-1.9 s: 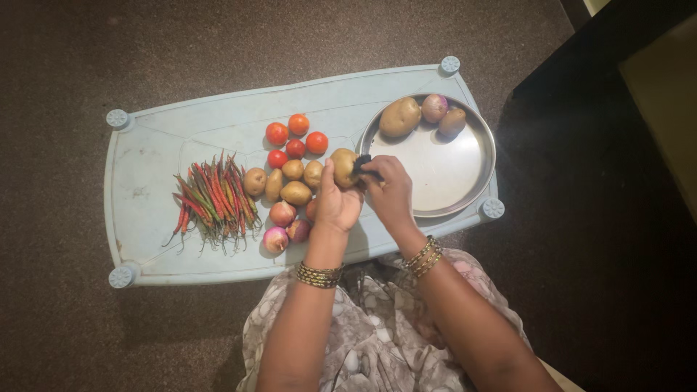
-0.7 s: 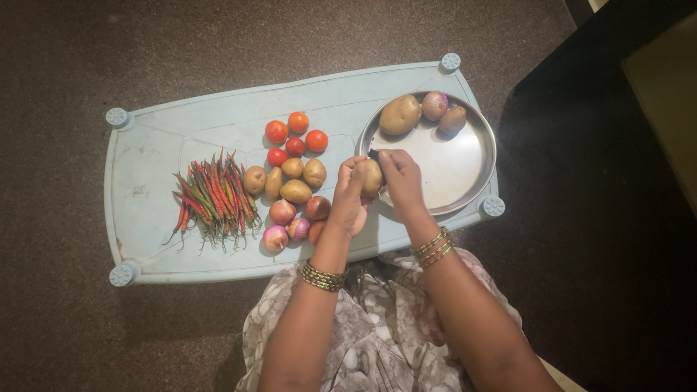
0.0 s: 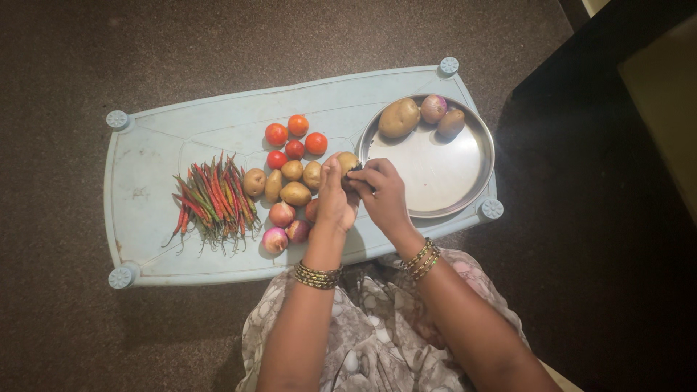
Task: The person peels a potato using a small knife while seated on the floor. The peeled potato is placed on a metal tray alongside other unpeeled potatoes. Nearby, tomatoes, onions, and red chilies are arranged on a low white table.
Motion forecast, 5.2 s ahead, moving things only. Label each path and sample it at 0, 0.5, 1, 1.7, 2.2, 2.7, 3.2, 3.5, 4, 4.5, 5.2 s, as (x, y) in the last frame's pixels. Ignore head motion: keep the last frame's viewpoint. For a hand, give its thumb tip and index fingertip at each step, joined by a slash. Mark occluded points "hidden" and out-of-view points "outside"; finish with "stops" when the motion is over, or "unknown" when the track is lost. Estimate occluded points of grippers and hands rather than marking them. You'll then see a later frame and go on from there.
large brown potato: (344, 169) (366, 178) (360, 176) (367, 178) (346, 169) (348, 169) (350, 169) (344, 167) (374, 178) (349, 166) (378, 181)
small black scrubbing cloth: (355, 172) (370, 161) (364, 163) (371, 156) (348, 170) (358, 162) (367, 154) (362, 165) (375, 153) (361, 165) (381, 155)
left hand: (331, 161)/(341, 154) (367, 172)/(366, 161) (347, 167)/(355, 158) (366, 169)/(366, 158) (336, 164)/(348, 152) (351, 165)/(363, 152) (332, 164)/(345, 151) (327, 163)/(345, 155) (365, 172)/(367, 156) (339, 161)/(349, 152) (372, 179)/(366, 166)
right hand: (354, 183)/(353, 174) (377, 160)/(370, 160) (371, 168)/(367, 159) (379, 158)/(372, 154) (359, 178)/(350, 159) (361, 168)/(355, 156) (374, 157)/(360, 149) (355, 174)/(361, 149) (385, 153)/(369, 152) (357, 172)/(359, 149) (392, 148)/(372, 151)

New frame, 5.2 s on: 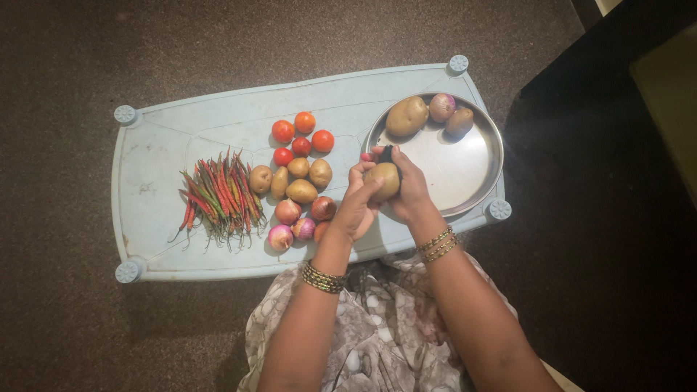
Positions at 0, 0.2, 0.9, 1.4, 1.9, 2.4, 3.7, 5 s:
large brown potato: (382, 181) (371, 171) (366, 175) (350, 171) (348, 167) (366, 174) (355, 183) (352, 171)
small black scrubbing cloth: (386, 155) (384, 151) (379, 156) (383, 163) (358, 167) (381, 159) (354, 172) (357, 161)
left hand: (376, 179)/(370, 165) (355, 165)/(362, 154) (351, 162)/(369, 157) (331, 162)/(345, 157) (334, 159)/(344, 154) (357, 171)/(354, 157) (333, 166)/(357, 166) (337, 157)/(344, 148)
right hand: (397, 148)/(376, 151) (393, 150)/(373, 147) (382, 153)/(368, 145) (382, 163)/(381, 158) (362, 177)/(366, 167) (386, 159)/(383, 151) (363, 181)/(357, 169) (362, 184)/(356, 175)

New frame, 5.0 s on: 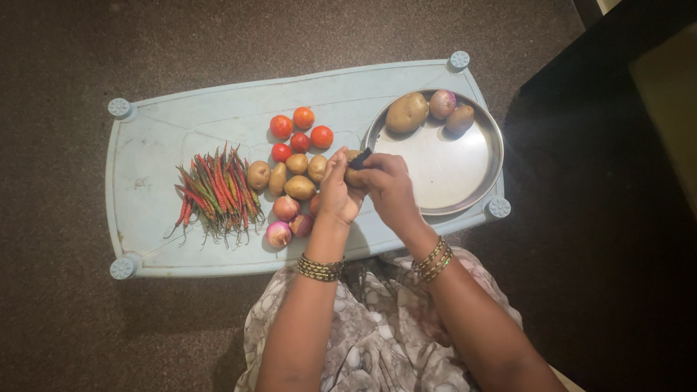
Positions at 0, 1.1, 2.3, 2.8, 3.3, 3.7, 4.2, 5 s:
large brown potato: (354, 169) (373, 173) (376, 172) (370, 167) (386, 178) (380, 176) (375, 175) (356, 164)
small black scrubbing cloth: (359, 159) (375, 149) (374, 151) (371, 175) (392, 167) (381, 159) (384, 165) (360, 167)
left hand: (339, 155)/(346, 146) (372, 168)/(369, 146) (389, 183)/(354, 140) (380, 180)/(355, 136) (392, 197)/(374, 146) (390, 189)/(362, 147) (376, 177)/(369, 151) (340, 157)/(353, 147)
right hand: (364, 182)/(359, 173) (387, 155)/(381, 153) (385, 161)/(382, 155) (373, 168)/(370, 164) (402, 144)/(399, 147) (388, 154)/(382, 153) (390, 155)/(380, 152) (359, 185)/(358, 180)

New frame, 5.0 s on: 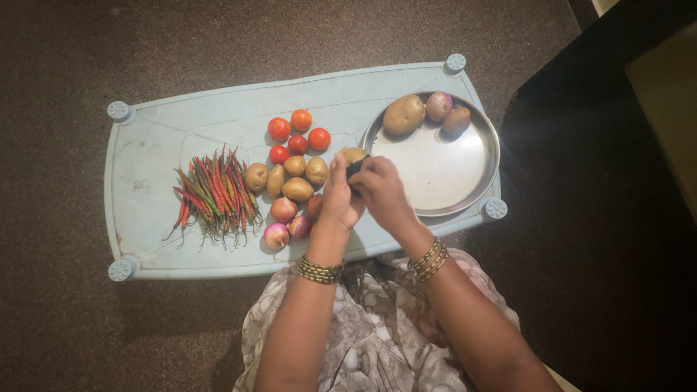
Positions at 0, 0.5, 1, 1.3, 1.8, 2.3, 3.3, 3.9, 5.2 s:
large brown potato: (353, 164) (368, 174) (362, 170) (354, 163) (373, 171) (357, 167) (376, 178) (357, 167) (355, 165)
small black scrubbing cloth: (356, 168) (370, 153) (366, 159) (353, 165) (384, 167) (361, 173) (386, 168) (365, 173) (359, 169)
left hand: (336, 158)/(349, 148) (357, 164)/(362, 149) (350, 160)/(353, 148) (330, 156)/(349, 148) (357, 160)/(364, 152) (342, 159)/(351, 156) (370, 168)/(376, 155) (345, 159)/(351, 155) (338, 159)/(361, 150)
right hand: (355, 186)/(354, 181) (384, 161)/(377, 152) (374, 168)/(368, 157) (354, 185)/(347, 177) (388, 152)/(381, 150) (359, 179)/(367, 175) (391, 159)/(387, 153) (367, 180)/(368, 171) (361, 183)/(358, 176)

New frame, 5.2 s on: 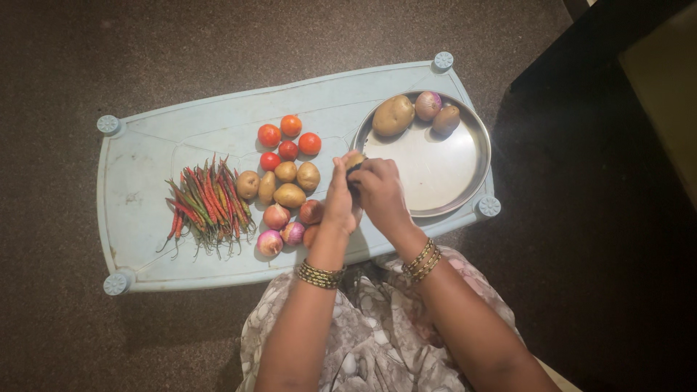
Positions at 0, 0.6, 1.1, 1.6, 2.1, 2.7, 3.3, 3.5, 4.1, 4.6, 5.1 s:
large brown potato: (352, 167) (363, 175) (347, 164) (372, 179) (345, 166) (373, 177) (340, 166) (342, 165) (357, 176) (354, 176) (348, 172)
small black scrubbing cloth: (355, 171) (376, 166) (361, 171) (382, 160) (351, 173) (376, 157) (347, 179) (357, 175) (384, 163) (368, 177) (361, 179)
left hand: (334, 161)/(357, 152) (353, 165)/(357, 155) (327, 160)/(349, 154) (359, 169)/(370, 159) (332, 161)/(340, 150) (377, 174)/(370, 158) (323, 158)/(335, 154) (326, 157)/(335, 150) (345, 166)/(349, 158) (342, 165)/(348, 158) (339, 164)/(340, 155)
right hand: (357, 184)/(354, 177) (382, 163)/(380, 157) (364, 183)/(361, 178) (386, 160)/(380, 154) (352, 195)/(347, 187) (387, 163)/(379, 159) (350, 194)/(345, 188) (354, 188)/(349, 183) (395, 154)/(396, 144) (380, 172)/(375, 160) (364, 188)/(372, 178)

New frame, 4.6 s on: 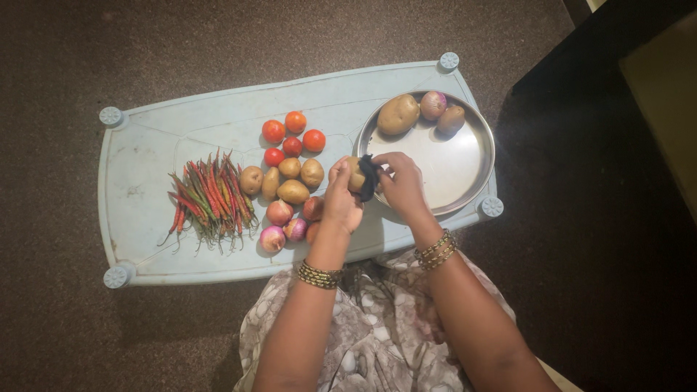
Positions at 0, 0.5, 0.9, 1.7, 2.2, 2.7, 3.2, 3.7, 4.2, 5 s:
small black scrubbing cloth: (368, 176) (361, 178) (374, 160) (363, 171) (372, 161) (359, 183) (379, 160) (358, 177) (367, 170) (380, 161)
left hand: (342, 164)/(348, 157) (339, 163)/(340, 154) (353, 166)/(360, 157) (341, 161)/(360, 155) (357, 166)/(359, 157) (327, 158)/(336, 149) (370, 171)/(363, 157) (342, 160)/(343, 151) (336, 159)/(339, 152) (357, 166)/(360, 155)
right hand: (380, 171)/(376, 160) (364, 188)/(372, 177) (378, 165)/(376, 154) (369, 176)/(361, 163) (377, 166)/(374, 160) (363, 190)/(357, 185) (382, 160)/(377, 155) (363, 178)/(361, 171) (361, 188)/(353, 179) (381, 166)/(379, 156)

